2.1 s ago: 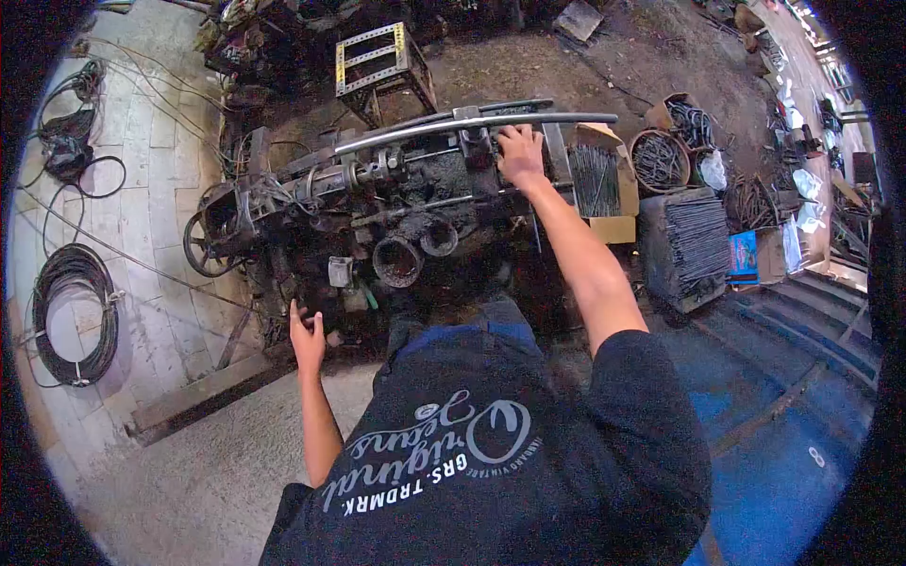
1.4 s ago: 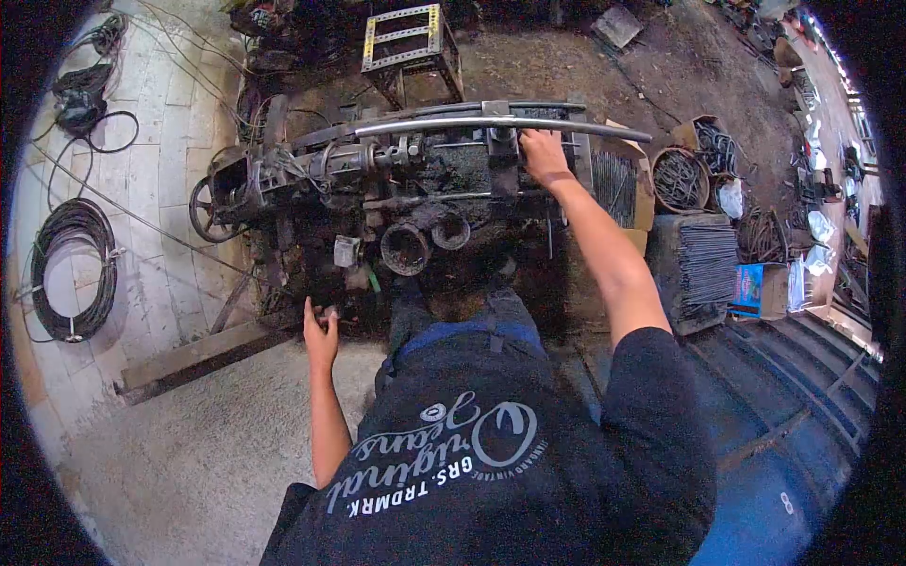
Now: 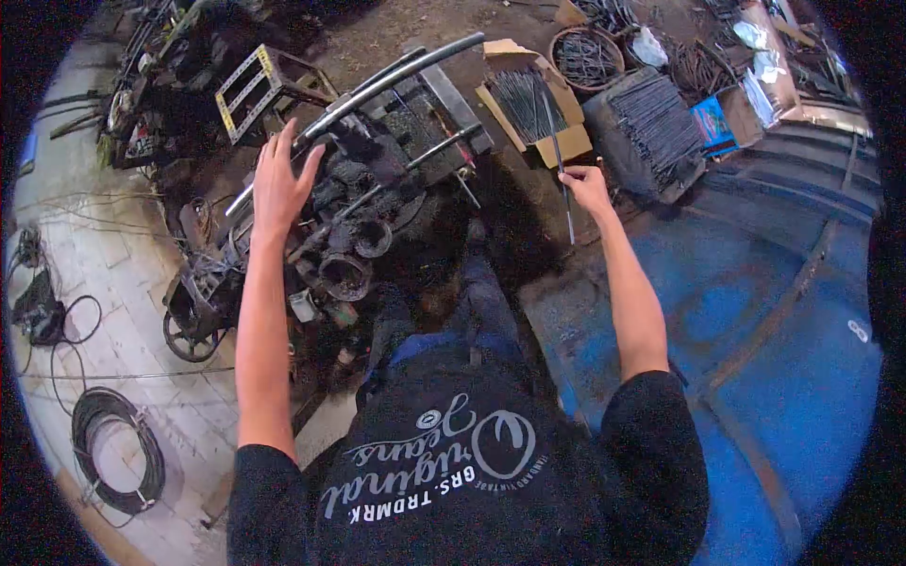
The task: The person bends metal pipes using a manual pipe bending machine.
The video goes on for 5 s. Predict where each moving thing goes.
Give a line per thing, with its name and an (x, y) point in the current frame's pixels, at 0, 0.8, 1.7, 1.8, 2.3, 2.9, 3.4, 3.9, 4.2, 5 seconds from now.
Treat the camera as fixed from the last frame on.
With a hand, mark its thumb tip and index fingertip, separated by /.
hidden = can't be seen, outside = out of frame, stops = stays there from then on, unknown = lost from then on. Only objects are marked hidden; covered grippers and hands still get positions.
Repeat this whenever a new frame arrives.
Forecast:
long shiny steel handle bar: (347, 102) (352, 104) (336, 117) (319, 124) (270, 134) (261, 119) (273, 126) (339, 115) (355, 112) (379, 93)
thin steel rod: (559, 163) (574, 118) (526, 167) (533, 198) (620, 183) (628, 124) hidden hidden hidden hidden
thin steel rod: hidden hidden hidden hidden hidden hidden (651, 119) (652, 127) (581, 121) (475, 108)
left hand: (316, 149)/(291, 122) (333, 128)/(321, 119) (328, 133)/(312, 126) (310, 146)/(292, 136) (284, 150)/(266, 142) (295, 142)/(275, 145) (306, 135)/(287, 142) (323, 135)/(310, 125) (339, 129)/(320, 117) (342, 119)/(310, 136)
right hand: (558, 176)/(564, 173) (572, 123)/(575, 124) (524, 164)/(525, 166) (531, 192)/(531, 195) (616, 173)/(614, 174) (629, 119)/(638, 130) (638, 119)/(637, 123) (656, 125)/(645, 120) (595, 145)/(581, 156) (504, 100)/(516, 102)

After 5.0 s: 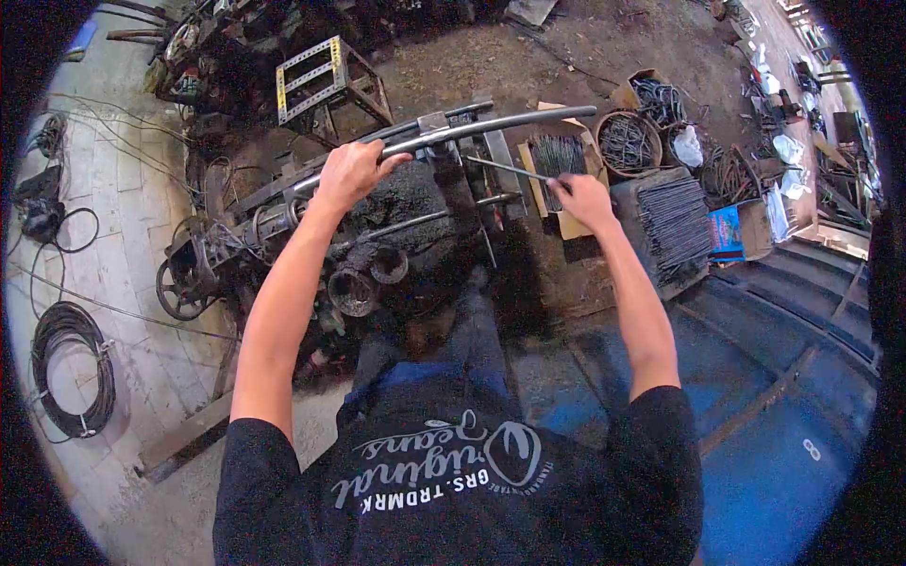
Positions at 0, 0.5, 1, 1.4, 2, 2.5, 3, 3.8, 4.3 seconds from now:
long shiny steel handle bar: (442, 136) (448, 133) (458, 132) (458, 132) (448, 133) (439, 136) (423, 131) (438, 155) (411, 159)
thin steel rod: (518, 171) (517, 157) (512, 160) (495, 155) (478, 149) (444, 156) (434, 159) stops
left hand: (408, 158)/(372, 161) (411, 158)/(376, 159) (405, 159)/(376, 156) (407, 156)/(378, 154) (322, 194)/(317, 169) (309, 201)/(302, 177) (268, 301)/(250, 285) (257, 354)/(242, 348) (266, 319)/(254, 308)
right hand: (552, 183)/(562, 186) (545, 160)/(556, 155) (547, 165)/(558, 162) (519, 162)/(516, 154) (494, 151)/(487, 145) (498, 148)/(496, 132) (518, 159)/(530, 130) (300, 21)/(331, 31) (422, 41)/(438, 61)

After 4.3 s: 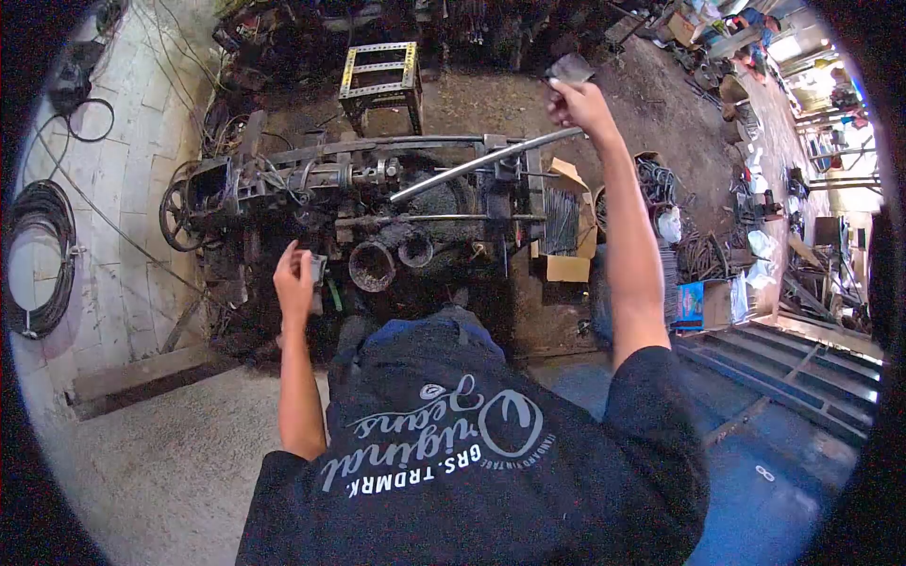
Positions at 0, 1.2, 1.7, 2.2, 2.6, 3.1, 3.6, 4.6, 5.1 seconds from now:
long shiny steel handle bar: (488, 160) (513, 156) (519, 154) (511, 145) stops
red-handled brush: (519, 230) (519, 230) (519, 230) (519, 231) (512, 258) (386, 290) (385, 284) (465, 196) (466, 189)
left hand: (307, 254)/(296, 241) (437, 121)/(420, 123) (426, 140)/(427, 117) (277, 289)/(257, 273) (270, 368)/(259, 362) (275, 328)/(259, 321) (283, 360)/(269, 355) (288, 359)/(273, 354) (292, 368)/(276, 365)
right hand: (553, 80)/(552, 97) (627, 193)/(609, 195) (520, 237)/(525, 232) (516, 239)/(521, 241) (514, 269)/(513, 276) (402, 302)/(405, 296) (398, 299)/(404, 296) (466, 210)/(466, 217) (468, 205)/(469, 212)

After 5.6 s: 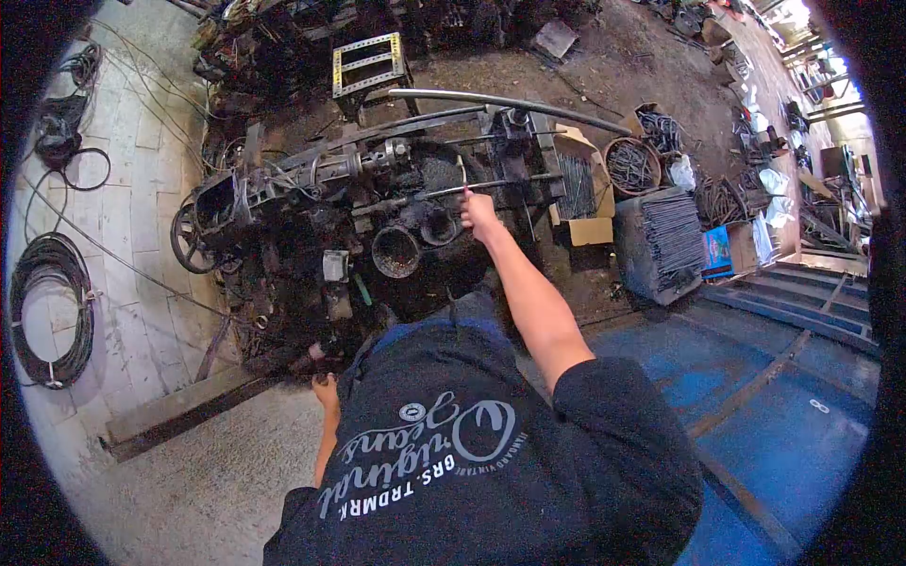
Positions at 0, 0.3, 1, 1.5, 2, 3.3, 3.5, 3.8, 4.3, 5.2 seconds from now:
red-handled brush: (464, 180) (476, 168) (460, 157) (461, 159) (482, 155) (492, 204) (547, 226) (544, 210) (539, 193) (534, 190)
left hand: (330, 372)/(315, 374) (327, 364)/(310, 363) (328, 369)/(311, 370) (327, 364)/(310, 364) (324, 361)/(311, 358) (325, 357)/(305, 357) (324, 357)/(305, 356) (318, 340)/(302, 338) (331, 356)/(313, 354) (368, 287)/(363, 291)
right hand: (466, 189)/(459, 199) (477, 174)/(471, 176) (463, 172)/(463, 182) (470, 175)/(470, 181) (487, 168)/(486, 179) (498, 220)/(496, 211) (552, 246)/(551, 240) (542, 212)/(548, 212) (544, 199)/(544, 205) (584, 163)/(577, 160)

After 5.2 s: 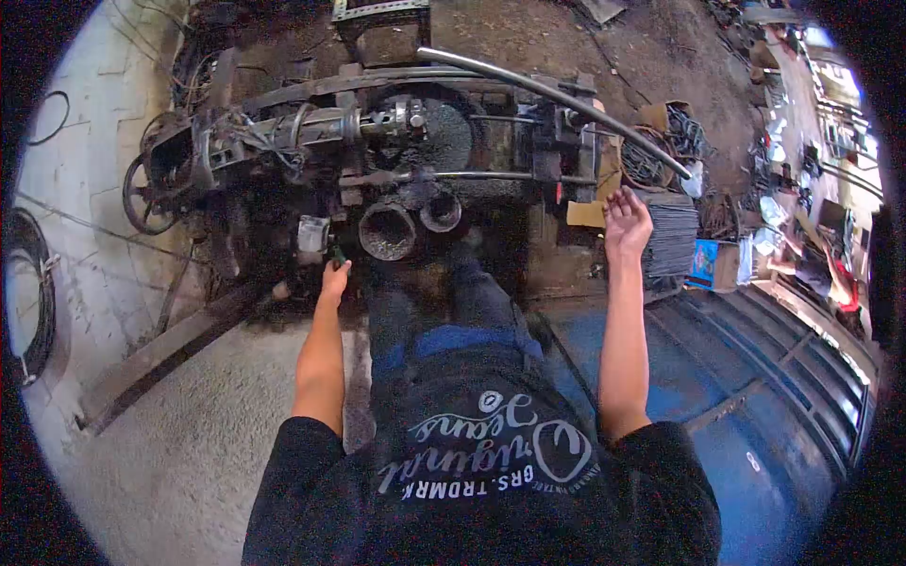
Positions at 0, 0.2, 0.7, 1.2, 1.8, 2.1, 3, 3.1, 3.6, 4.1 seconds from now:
dark steel rod: (542, 219) (542, 219) (542, 219) (542, 219) (542, 219) (540, 204) (527, 294) (528, 291) (229, 197) (183, 199)
left hand: (349, 259)/(342, 259) (350, 261)/(351, 268) (337, 254)/(327, 263) (344, 267)/(335, 272) (349, 272)/(325, 266) (339, 320)/(320, 311) (271, 279)/(265, 273) (261, 284)/(254, 275) (179, 278)/(182, 278) (114, 182)/(116, 180)
right hand: (633, 198)/(626, 189) (635, 167)/(627, 157) (605, 114)/(600, 105) (596, 156)/(593, 146) (555, 219)/(562, 219) (532, 207)/(546, 205) (506, 333)/(521, 329) (481, 339)/(500, 336) (249, 254)/(263, 246) (181, 214)/(194, 213)

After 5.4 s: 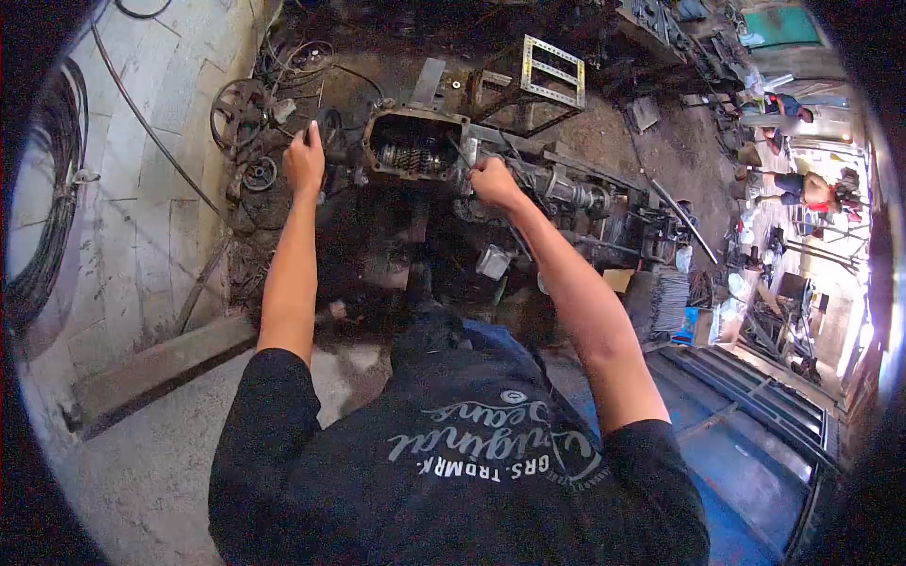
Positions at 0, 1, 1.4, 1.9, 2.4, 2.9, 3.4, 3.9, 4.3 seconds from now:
dark steel rod: (488, 191) (397, 237) (392, 228) (477, 247) (626, 307) (649, 283) (644, 269) (651, 280) (651, 280)
left hand: (314, 123)/(307, 132) (318, 122)/(308, 133) (315, 126)/(304, 136) (311, 119)/(280, 113) (388, 216)/(355, 202) (476, 356)/(464, 359) (512, 304)/(494, 297) (506, 295)/(493, 295) (511, 290)/(496, 296)
right hand: (472, 169)/(475, 173) (410, 191)/(406, 191) (408, 188)/(405, 189) (467, 220)/(458, 224) (619, 332)/(613, 333) (639, 294)/(639, 291) (637, 266)/(639, 267) (671, 262)/(670, 259) (688, 219)/(683, 215)

